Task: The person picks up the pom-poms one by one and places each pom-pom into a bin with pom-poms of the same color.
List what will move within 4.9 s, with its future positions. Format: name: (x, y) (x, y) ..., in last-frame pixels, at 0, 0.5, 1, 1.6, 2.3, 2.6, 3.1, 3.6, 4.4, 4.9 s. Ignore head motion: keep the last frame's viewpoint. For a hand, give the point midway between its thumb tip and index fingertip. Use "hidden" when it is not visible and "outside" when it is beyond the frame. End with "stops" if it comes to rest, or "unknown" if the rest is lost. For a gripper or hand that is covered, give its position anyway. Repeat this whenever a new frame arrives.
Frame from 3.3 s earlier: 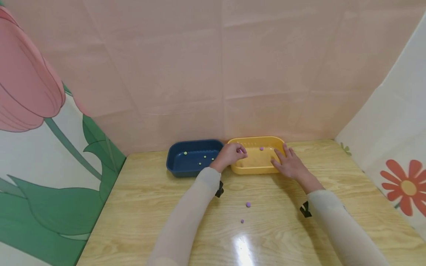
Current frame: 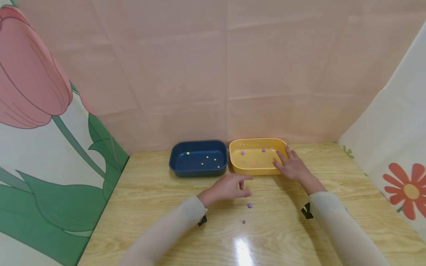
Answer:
large purple pom-pom: (250, 205) (250, 205) (250, 205) (250, 205) (250, 205) (251, 206) (251, 204) (252, 197) (254, 184) (254, 177)
left hand: (261, 187) (262, 193) (262, 197) (262, 203) (261, 206) (260, 208) (260, 207) (262, 198) (264, 185) (264, 179)

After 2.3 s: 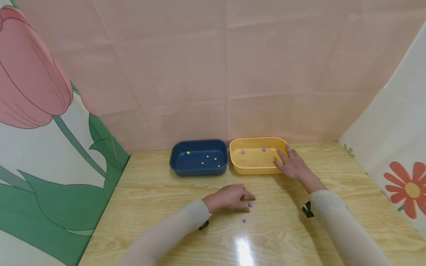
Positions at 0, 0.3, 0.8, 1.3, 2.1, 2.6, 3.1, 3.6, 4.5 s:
large purple pom-pom: (250, 205) (251, 205) (251, 203) (252, 196) (254, 183) (254, 176) (256, 170) (253, 160) (246, 151)
left hand: (261, 205) (260, 207) (260, 206) (262, 197) (264, 185) (264, 178) (265, 171) (263, 162) (258, 150)

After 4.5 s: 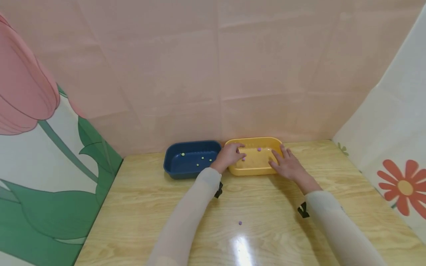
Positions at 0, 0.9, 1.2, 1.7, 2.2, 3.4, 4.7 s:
left hand: (254, 151) (254, 156) (255, 162) (255, 173) (254, 186) (251, 220) (250, 226)

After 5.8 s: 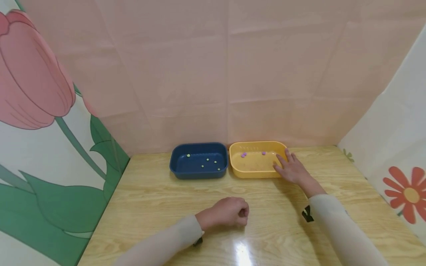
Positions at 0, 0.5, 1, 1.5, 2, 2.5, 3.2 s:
small purple pom-pom: (245, 214) (242, 191) (243, 175) (243, 164) (241, 158) (243, 153) hidden
left hand: (252, 220) (252, 195) (255, 180) (255, 168) (254, 161) (255, 157) (252, 151)

